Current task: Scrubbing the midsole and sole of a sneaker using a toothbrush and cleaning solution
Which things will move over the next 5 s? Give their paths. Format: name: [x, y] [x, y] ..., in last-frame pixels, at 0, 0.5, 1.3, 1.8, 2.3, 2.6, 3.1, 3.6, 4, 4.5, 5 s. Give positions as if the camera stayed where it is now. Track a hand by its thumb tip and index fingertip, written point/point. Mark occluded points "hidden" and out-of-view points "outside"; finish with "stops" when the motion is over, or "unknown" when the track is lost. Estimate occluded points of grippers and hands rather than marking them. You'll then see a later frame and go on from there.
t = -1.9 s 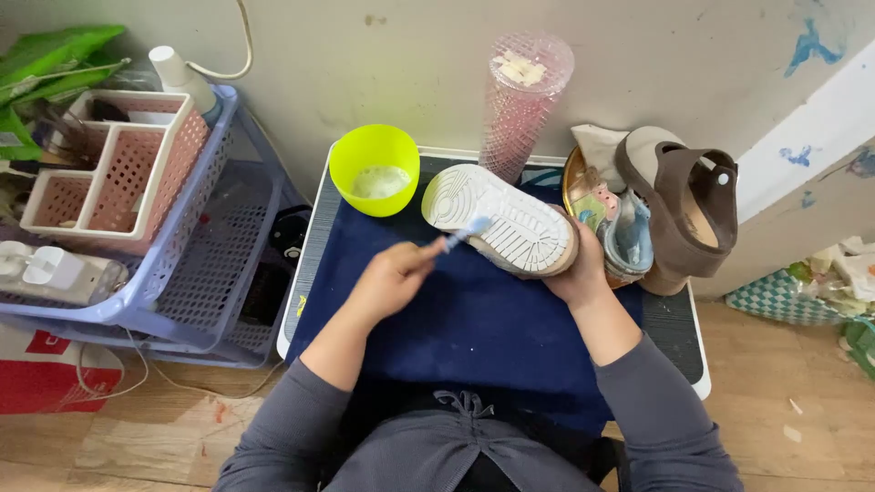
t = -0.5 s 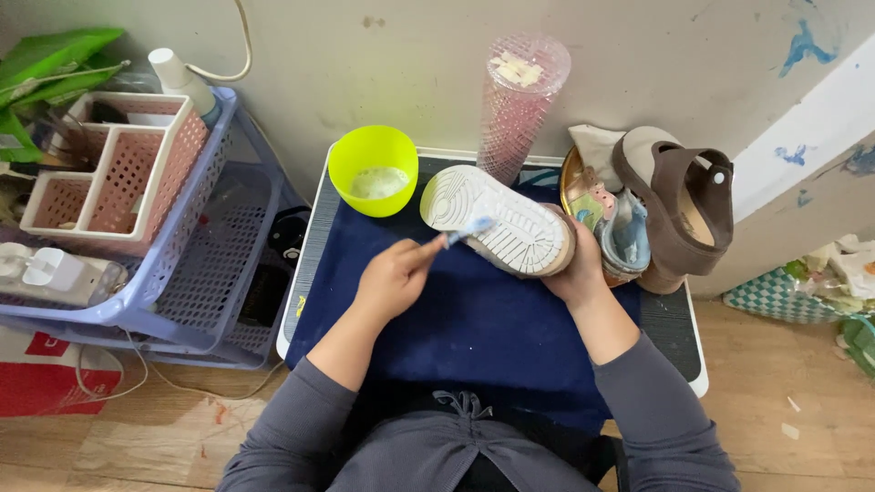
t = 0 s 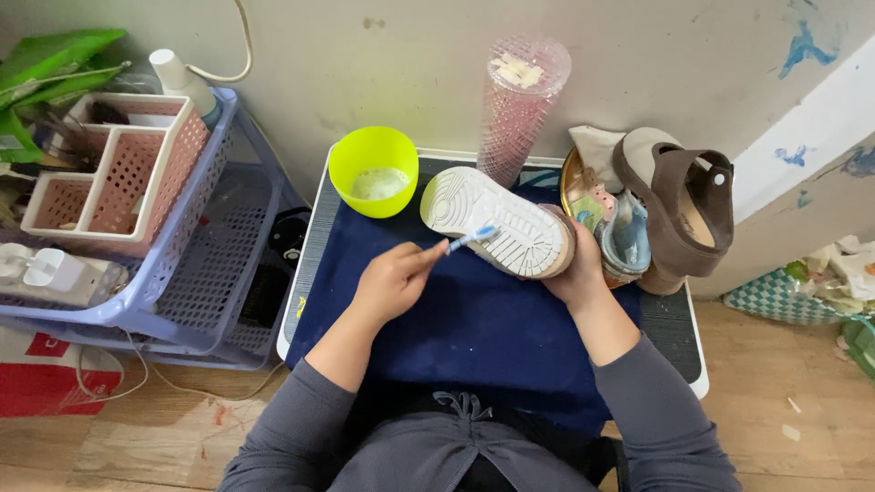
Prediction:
blue and white toothbrush: [461, 243] [472, 245] [476, 239] [451, 221] [452, 226] [446, 225] [437, 226] [429, 229] [430, 235] [432, 239] [439, 218]
left hand: [429, 264]/[447, 245] [440, 269]/[458, 247] [446, 268]/[463, 244] [430, 258]/[444, 228] [432, 258]/[443, 234] [426, 257]/[437, 233] [420, 258]/[431, 233] [414, 254]/[425, 230] [406, 261]/[417, 240] [409, 264]/[418, 246] [422, 245]/[430, 222]

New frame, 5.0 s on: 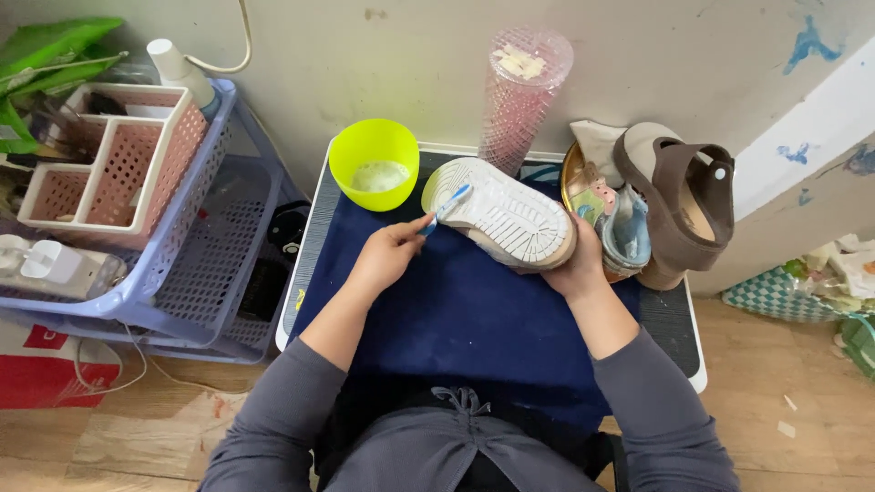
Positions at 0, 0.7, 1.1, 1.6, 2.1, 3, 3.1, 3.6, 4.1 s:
blue and white toothbrush: [440, 213] [453, 199] [436, 194] [435, 201] [449, 203] [452, 209] [438, 199] [435, 219] [428, 228]
left hand: [423, 240]/[430, 217] [436, 225]/[445, 205] [418, 219]/[426, 198] [417, 225]/[427, 205] [429, 231]/[438, 208] [430, 233]/[438, 210] [420, 224]/[429, 202] [409, 240]/[423, 221] [402, 250]/[416, 230]

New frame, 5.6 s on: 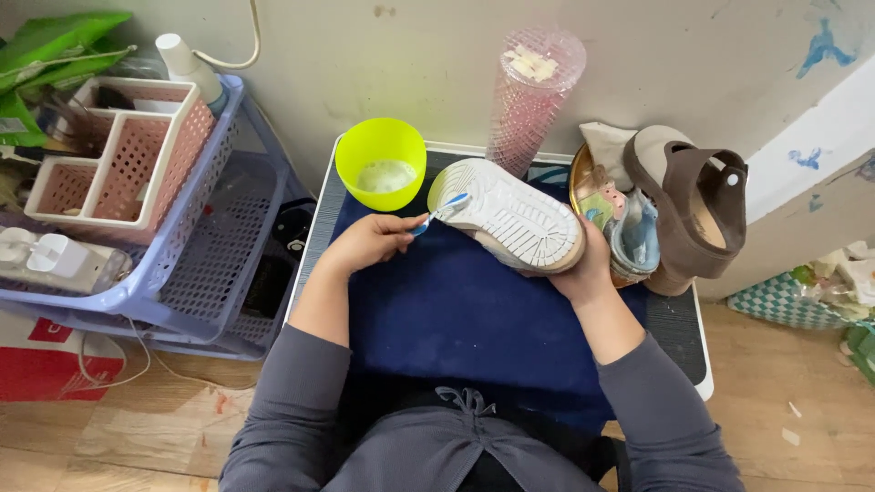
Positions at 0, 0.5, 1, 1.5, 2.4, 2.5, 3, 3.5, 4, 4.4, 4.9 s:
blue and white toothbrush: [433, 216] [440, 226] [440, 225] [452, 224] [460, 206] [472, 209] [463, 198] [491, 238] [466, 231] [456, 226] [475, 250]
left hand: [411, 238]/[423, 220] [416, 245]/[432, 225] [416, 246]/[431, 226] [428, 246]/[440, 227] [442, 232]/[452, 213] [452, 235]/[462, 211] [442, 232]/[454, 208] [457, 254]/[478, 238] [435, 243]/[452, 230] [424, 241]/[441, 226] [445, 264]/[461, 250]

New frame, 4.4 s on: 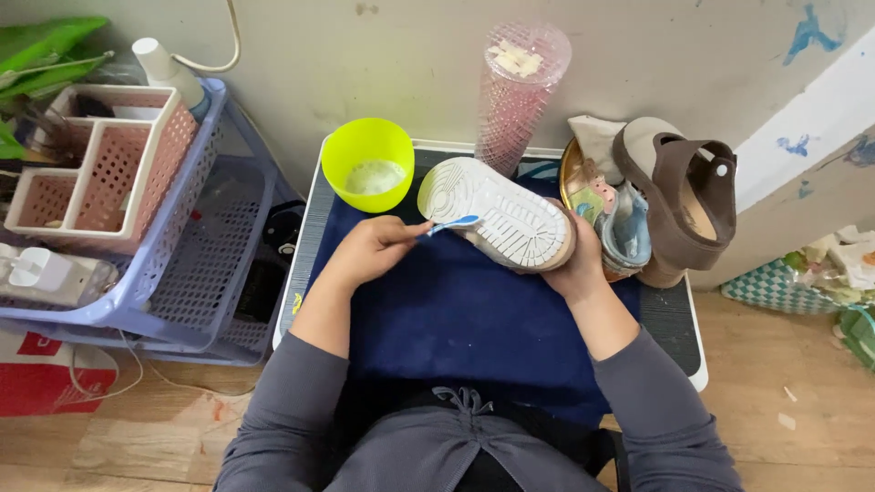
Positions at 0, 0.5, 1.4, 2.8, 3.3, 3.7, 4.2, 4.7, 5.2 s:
white-soled beige sneaker: [496, 215] [496, 216] [494, 217] [491, 222] [491, 220] [491, 219] [492, 215] [492, 214] [488, 198]
blue and white toothbrush: [443, 227] [463, 250] [487, 252] [485, 234] [468, 217] [495, 256] [479, 232] [466, 219] [397, 161]
left hand: [411, 243]/[428, 227] [433, 265]/[448, 251] [455, 270]/[473, 251] [450, 259]/[470, 239] [438, 245]/[453, 226] [455, 269]/[477, 255] [444, 256]/[465, 237] [439, 246]/[454, 219] [386, 210]/[389, 183]
right hand: [565, 194]/[534, 198] [558, 191]/[533, 197] [561, 192]/[531, 198] [565, 194]/[530, 199] [565, 193]/[529, 196] [566, 195]/[530, 196] [566, 193]/[531, 195] [583, 205]/[543, 189] [556, 235]/[541, 201]

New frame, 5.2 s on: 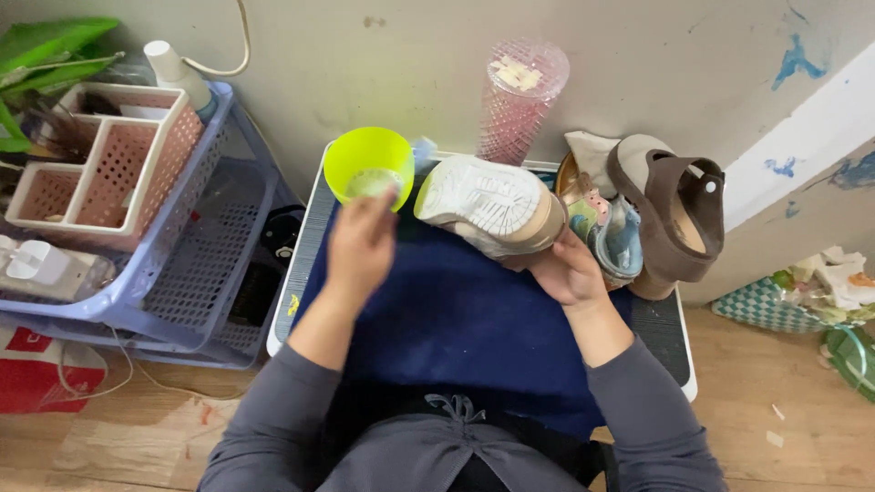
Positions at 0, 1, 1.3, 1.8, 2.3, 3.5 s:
white-soled beige sneaker: [491, 209] [485, 282] stops
blue and white toothbrush: [403, 171] [350, 156] [349, 163] [520, 224] [512, 219] [525, 232]
left hand: [390, 218]/[394, 192] [318, 183]/[330, 159] [322, 212]/[333, 171] [473, 241]/[499, 225] [468, 241]/[497, 219] [472, 245]/[505, 229]
right hand: [556, 246]/[542, 213] [538, 227]/[520, 233] [539, 227]/[531, 231] [542, 213]/[524, 224] stops

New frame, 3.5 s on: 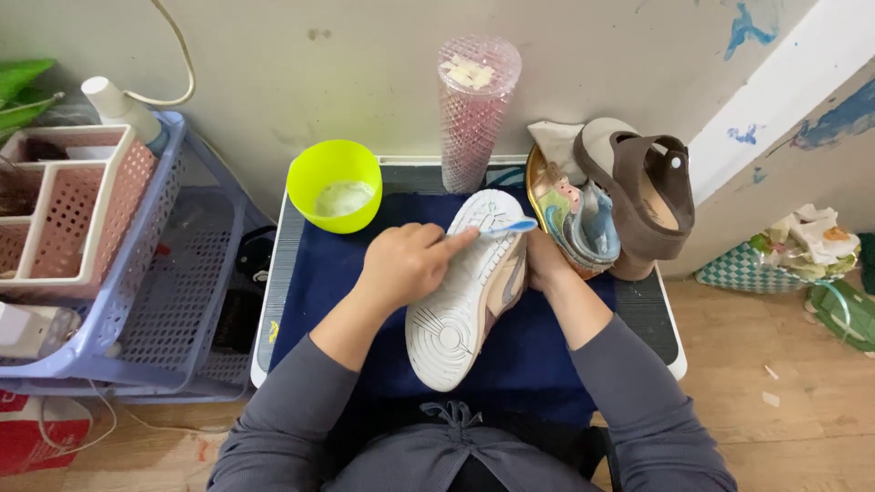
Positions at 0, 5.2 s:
blue and white toothbrush: [495, 231] [472, 254]
left hand: [443, 250]/[475, 230] [428, 256]/[450, 247]

